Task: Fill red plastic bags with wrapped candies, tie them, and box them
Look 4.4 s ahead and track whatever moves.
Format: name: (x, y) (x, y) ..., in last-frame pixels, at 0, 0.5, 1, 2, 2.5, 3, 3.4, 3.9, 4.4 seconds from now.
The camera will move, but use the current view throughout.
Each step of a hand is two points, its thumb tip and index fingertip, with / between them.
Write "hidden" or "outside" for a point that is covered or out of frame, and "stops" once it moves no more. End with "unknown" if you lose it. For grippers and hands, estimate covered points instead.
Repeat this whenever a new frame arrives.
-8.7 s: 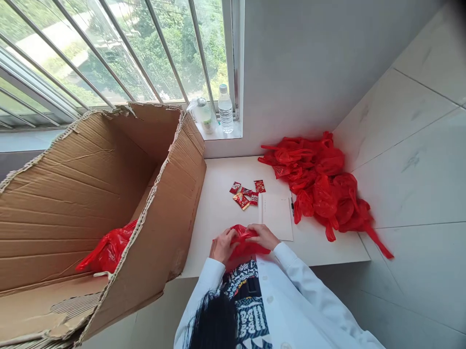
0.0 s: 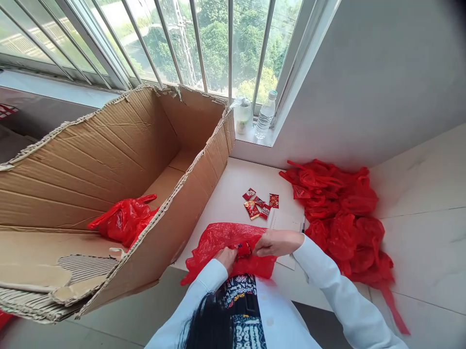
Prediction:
red plastic bag: (233, 250) (237, 249) (238, 246) (240, 251) (244, 246) (233, 258) (238, 258) (266, 257) (268, 273)
right hand: (261, 251)/(260, 260) (260, 201)/(263, 199) (263, 200)/(266, 199) (263, 248)/(256, 241) (271, 263)/(261, 254) unknown

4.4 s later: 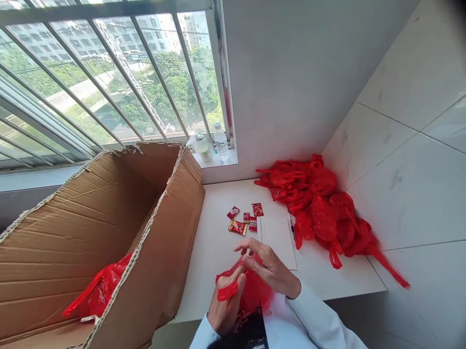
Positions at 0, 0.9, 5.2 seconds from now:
left hand: (243, 276)/(252, 278) (236, 261)/(245, 263) (235, 276)/(237, 282)
right hand: (243, 268)/(234, 266) (243, 257)/(248, 265) unknown

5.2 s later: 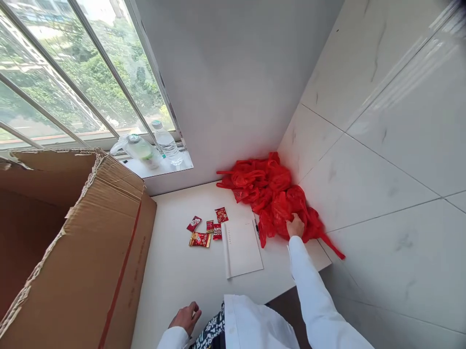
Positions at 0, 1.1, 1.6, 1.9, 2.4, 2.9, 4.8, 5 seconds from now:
red plastic bag: hidden (212, 294) (208, 295) (204, 300) (204, 294) (198, 274) (187, 286) (190, 283)
left hand: (197, 309)/(200, 316) (182, 301)/(186, 300) (203, 295)/(201, 292) (181, 293)/(181, 292) (195, 273)/(193, 278) (176, 289)/(166, 294) (159, 304)/(163, 276) (161, 302)/(166, 275)

